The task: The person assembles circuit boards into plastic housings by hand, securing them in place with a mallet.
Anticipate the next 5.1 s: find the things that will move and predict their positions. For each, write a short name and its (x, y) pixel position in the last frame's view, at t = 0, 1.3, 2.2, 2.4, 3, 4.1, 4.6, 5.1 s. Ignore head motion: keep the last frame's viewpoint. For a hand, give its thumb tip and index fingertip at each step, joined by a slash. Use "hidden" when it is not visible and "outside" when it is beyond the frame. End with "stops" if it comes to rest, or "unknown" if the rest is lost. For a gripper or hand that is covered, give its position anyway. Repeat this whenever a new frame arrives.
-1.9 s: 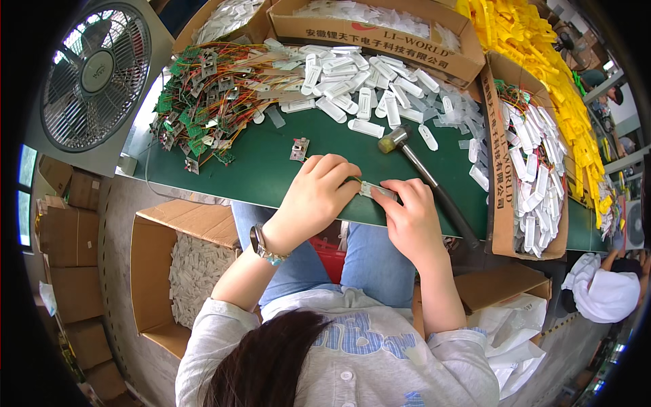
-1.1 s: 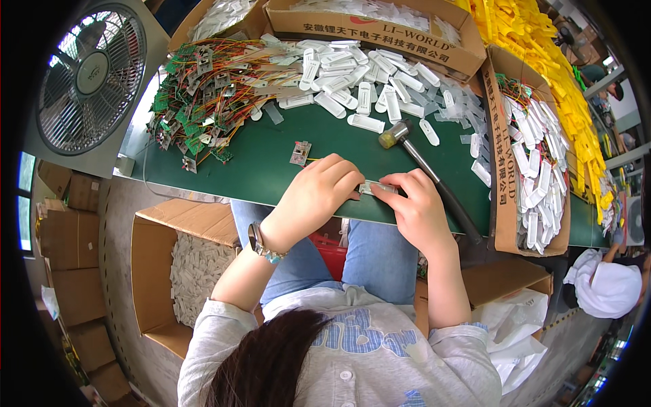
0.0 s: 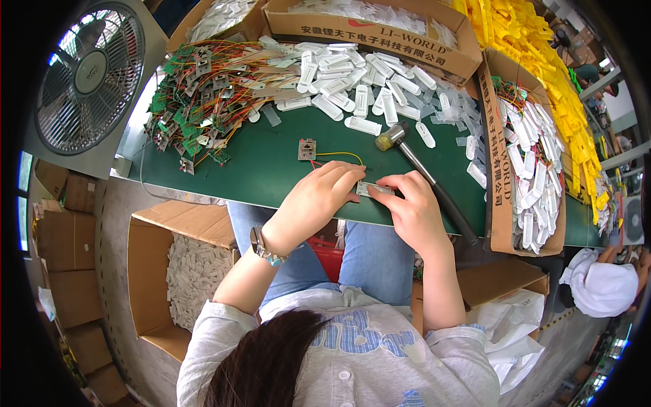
translucent plastic cover: hidden hidden (413, 160) (410, 189) (408, 197) (374, 190) stops
right hand: (388, 201)/(371, 190) (385, 199)/(374, 190) (426, 169)/(424, 157) (419, 197)/(420, 192) (412, 207)/(418, 189) (388, 201)/(376, 189) (403, 204)/(420, 160) (491, 295)/(416, 198)

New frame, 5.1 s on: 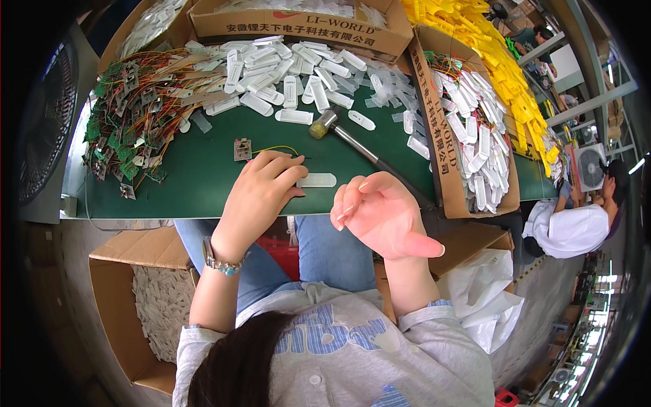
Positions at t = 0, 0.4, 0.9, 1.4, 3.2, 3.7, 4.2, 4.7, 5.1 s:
right hand: (457, 263)/(358, 181) (444, 241)/(356, 190) (420, 220)/(385, 222) (407, 219)/(399, 190) (411, 199)/(392, 158) (410, 197)/(391, 158) (412, 199)/(392, 159) (421, 205)/(399, 166) (440, 205)/(402, 167)

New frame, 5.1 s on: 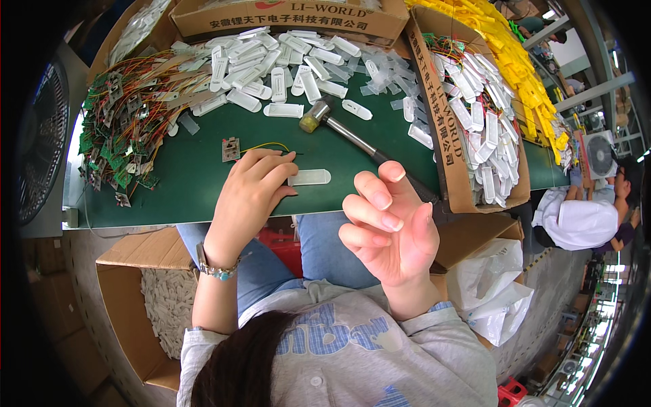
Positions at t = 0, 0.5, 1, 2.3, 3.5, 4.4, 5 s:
mallet with black handle: (366, 149) (366, 149) (366, 149) (366, 149) (366, 149) (388, 175) (482, 189)
right hand: (441, 205)/(396, 164) (443, 216)/(402, 196) (441, 214)/(404, 224) (383, 89)/(387, 84) (387, 103)/(386, 90) (421, 218)/(429, 204) (444, 223)/(455, 207)

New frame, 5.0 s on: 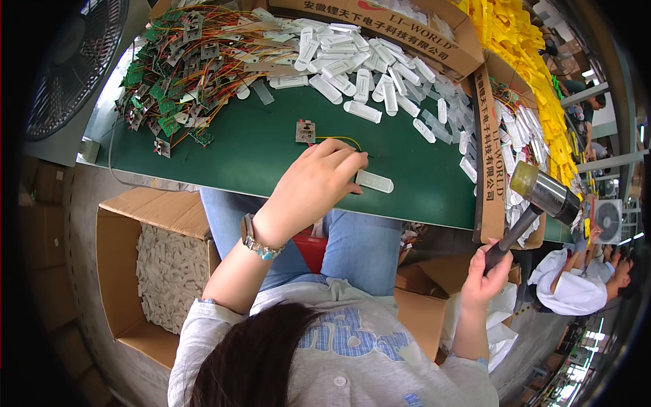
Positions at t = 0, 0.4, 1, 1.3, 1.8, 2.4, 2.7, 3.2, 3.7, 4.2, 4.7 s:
circuit board with wires and LED strip: (305, 131) (307, 131) (303, 132) (310, 131) (306, 132) (325, 134) (502, 89) hidden hidden hidden hidden
white plastic housing: (374, 182) (374, 181) (375, 181) (375, 181) (375, 181) (394, 158) (549, 85) hidden hidden hidden hidden
translucent plastic cover: (375, 182) (375, 182) (375, 182) (375, 182) (375, 182) (397, 158) (549, 86) hidden hidden hidden hidden
mallet with black handle: (520, 226) (476, 179) (425, 170) stops
white plastic housing with printed label: hidden hidden hidden (395, 98) (426, 168) (416, 172) (411, 174) stops
white plastic housing: hidden hidden hidden hidden hidden hidden hidden hidden (389, 87) (362, 169) (367, 175)
left hand: (355, 192)/(359, 168) (356, 190)/(355, 158) (354, 189)/(355, 156) (356, 190)/(361, 158) (355, 190)/(362, 162) (312, 159)/(341, 125) (312, 161)/(340, 118) (317, 165)/(346, 123) (341, 160)/(354, 121) (335, 159)/(345, 142) (344, 174)/(359, 162)
right hand: (471, 249)/(483, 238) (456, 228)/(472, 208) (413, 102)/(417, 98) (403, 94)/(410, 91) (414, 175)/(422, 147) (401, 172)/(396, 153) (542, 94)/(547, 78) (492, 101)/(495, 98) (390, 96)/(400, 89) (370, 150)/(374, 140) (416, 102)/(423, 93)

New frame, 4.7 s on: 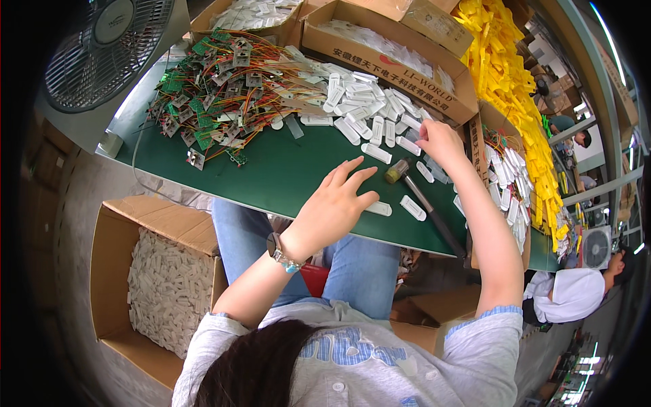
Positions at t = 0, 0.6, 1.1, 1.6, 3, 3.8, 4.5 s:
circuit board with wires and LED strip: hidden hidden hidden hidden (241, 63) (284, 103) (317, 174)
left hand: (356, 205)/(370, 196) (358, 199)/(365, 187) (358, 196)/(367, 183) (303, 121)/(306, 115) (263, 12)/(262, 7) (312, 29)/(313, 28) (378, 212)/(380, 207)
right hand: (418, 146)/(424, 139) (420, 148)/(419, 146) (298, 114)/(301, 103) (352, 159)/(357, 152) (357, 219)/(360, 208) (362, 219)/(363, 204) (380, 225)/(390, 195)

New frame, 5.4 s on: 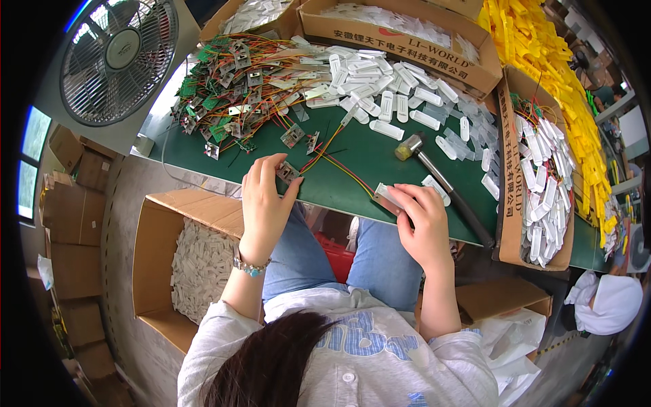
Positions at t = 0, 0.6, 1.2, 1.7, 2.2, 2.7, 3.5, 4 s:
circuit board with wires and LED strip: (344, 170) (344, 170) (340, 169) (323, 158) stops
circuit board with wires and LED strip: (288, 173) (256, 80) hidden hidden hidden hidden hidden hidden
left hand: (294, 179)/(281, 157) (273, 103)/(274, 80) (360, 223)/(367, 213) (352, 219)/(361, 208) (382, 205)/(382, 195) (354, 202)/(359, 195) (360, 206)/(362, 194) (362, 206)/(367, 186)

